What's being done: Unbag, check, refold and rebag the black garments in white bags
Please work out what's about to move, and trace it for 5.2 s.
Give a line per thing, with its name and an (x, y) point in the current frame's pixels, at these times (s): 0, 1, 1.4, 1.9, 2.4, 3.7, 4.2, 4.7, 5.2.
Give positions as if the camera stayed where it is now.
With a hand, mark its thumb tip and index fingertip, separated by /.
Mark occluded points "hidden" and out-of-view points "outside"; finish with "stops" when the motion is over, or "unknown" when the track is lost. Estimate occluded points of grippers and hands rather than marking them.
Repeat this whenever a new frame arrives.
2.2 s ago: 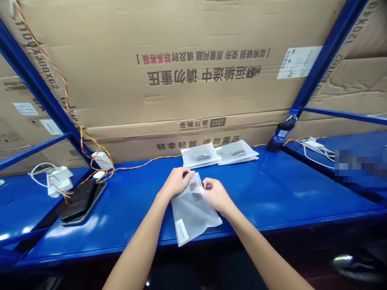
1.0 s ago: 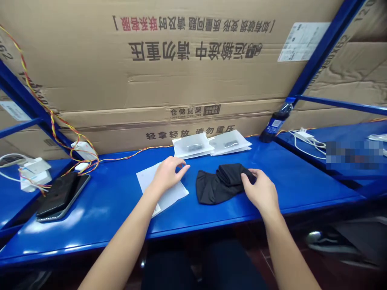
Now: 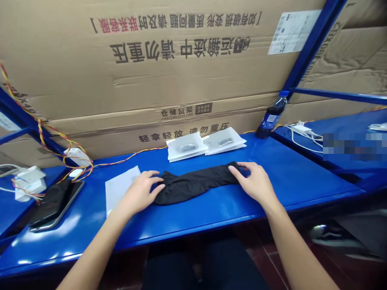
black garment: (197, 184) (206, 198) (201, 211) (195, 202) (196, 203) (194, 200) (194, 198) (198, 193) (195, 198)
left hand: (164, 186)/(165, 183) (187, 194)/(189, 187) (175, 185)/(175, 188) (178, 167)/(172, 172) (177, 168)/(172, 171) (175, 167)/(173, 170) (175, 165)/(173, 169) (179, 182)/(182, 187) (178, 232)/(178, 216)
right hand: (233, 166)/(235, 166) (235, 184)/(229, 176) (232, 178)/(229, 176) (211, 163)/(211, 159) (210, 161)/(212, 158) (210, 157)/(214, 158) (209, 156)/(211, 159) (232, 173)/(225, 175) (250, 218)/(234, 199)

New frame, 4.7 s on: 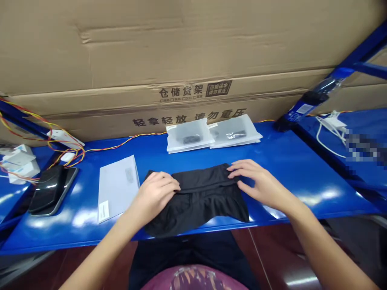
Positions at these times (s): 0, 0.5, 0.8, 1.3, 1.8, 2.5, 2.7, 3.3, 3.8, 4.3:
translucent white zip bag: (119, 188) (119, 188) (119, 188) (119, 188) (119, 188) (119, 188) (119, 188) (118, 185) (132, 188) (167, 190)
black garment: (197, 199) (193, 203) (196, 204) (197, 191) (205, 189) (184, 193) (196, 192) (174, 196) (187, 222) (235, 234)
left hand: (177, 187)/(180, 191) (172, 238)/(174, 224) (152, 224)/(157, 224) (165, 187)/(169, 180) (189, 218)/(194, 205) (156, 221)/(162, 219) (157, 224)/(165, 220) (130, 189)/(125, 182) (127, 209)/(145, 192) (150, 216)/(171, 191)
right hand: (237, 180)/(229, 180) (247, 228)/(234, 209) (256, 213)/(247, 210) (230, 182)/(233, 179) (242, 174)/(246, 165) (205, 191)/(216, 194) (214, 185)/(224, 186) (168, 210)/(167, 188) (202, 235)/(177, 216) (217, 225)/(222, 205)

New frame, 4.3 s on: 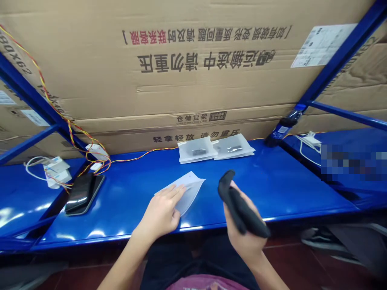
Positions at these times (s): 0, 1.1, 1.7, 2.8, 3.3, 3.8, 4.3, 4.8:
translucent white zip bag: (181, 193) (182, 190) (191, 189) (188, 197) (174, 192) (159, 160) stops
left hand: (171, 210)/(188, 189) (175, 206)/(198, 186) (181, 215)/(194, 202) (169, 218)/(177, 219) (153, 210)/(153, 201) (150, 210)/(152, 205) (175, 214)/(173, 196) (186, 213)/(182, 192)
right hand: (227, 205)/(229, 189) (183, 198)/(177, 191) (183, 200)/(182, 187) (220, 196)/(210, 193) (178, 192)/(168, 186) (163, 173)/(157, 161) (211, 211)/(217, 189) (201, 207)/(207, 185)

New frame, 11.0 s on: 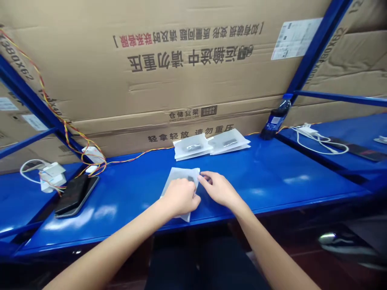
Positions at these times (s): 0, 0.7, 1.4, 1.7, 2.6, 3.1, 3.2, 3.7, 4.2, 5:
translucent white zip bag: (181, 188) (179, 193) (170, 192) (167, 192) (153, 195) stops
black garment: hidden hidden hidden (172, 194) (188, 183) (212, 176) (218, 180) (217, 179) (212, 181) (215, 192)
left hand: (195, 196)/(191, 201) (182, 162)/(178, 169) (180, 162)/(177, 169) (179, 161)/(175, 169) (178, 184)/(181, 178) (203, 190)/(201, 179) (202, 192)/(202, 181) (194, 196)/(192, 183) (190, 175)/(188, 180) (187, 205)/(188, 209)
right hand: (198, 177)/(197, 180) (182, 166)/(188, 171) (179, 179)/(183, 181) (171, 181)/(178, 182) (181, 192)/(181, 171) (223, 170)/(225, 160) (233, 178)/(236, 164) (245, 167)/(245, 160) (239, 162)/(239, 160) (256, 193)/(256, 199)

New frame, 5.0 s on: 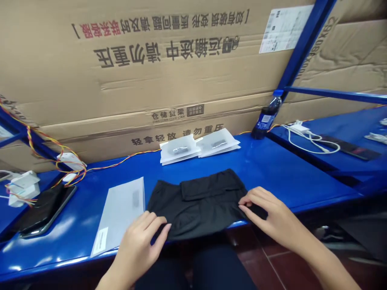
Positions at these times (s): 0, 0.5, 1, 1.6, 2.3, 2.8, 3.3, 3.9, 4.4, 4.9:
black garment: (198, 204) (199, 202) (188, 208) (187, 203) (191, 207) (187, 216) (187, 199) (198, 195) (175, 203) (192, 196)
left hand: (166, 221)/(167, 225) (179, 198)/(180, 192) (172, 170)/(170, 174) (172, 170)/(170, 169) (171, 205)/(172, 206) (136, 261)/(151, 255) (150, 190)/(155, 188) (194, 235)/(199, 215) (161, 222)/(167, 219) (162, 225)/(167, 224)
right hand: (241, 204)/(242, 210) (230, 190)/(223, 182) (211, 159)/(208, 161) (202, 162)/(206, 159) (224, 194)/(223, 191) (257, 227)/(240, 224) (219, 182)/(220, 180) (229, 168)/(232, 162) (195, 190)/(198, 188) (206, 182)/(213, 180)

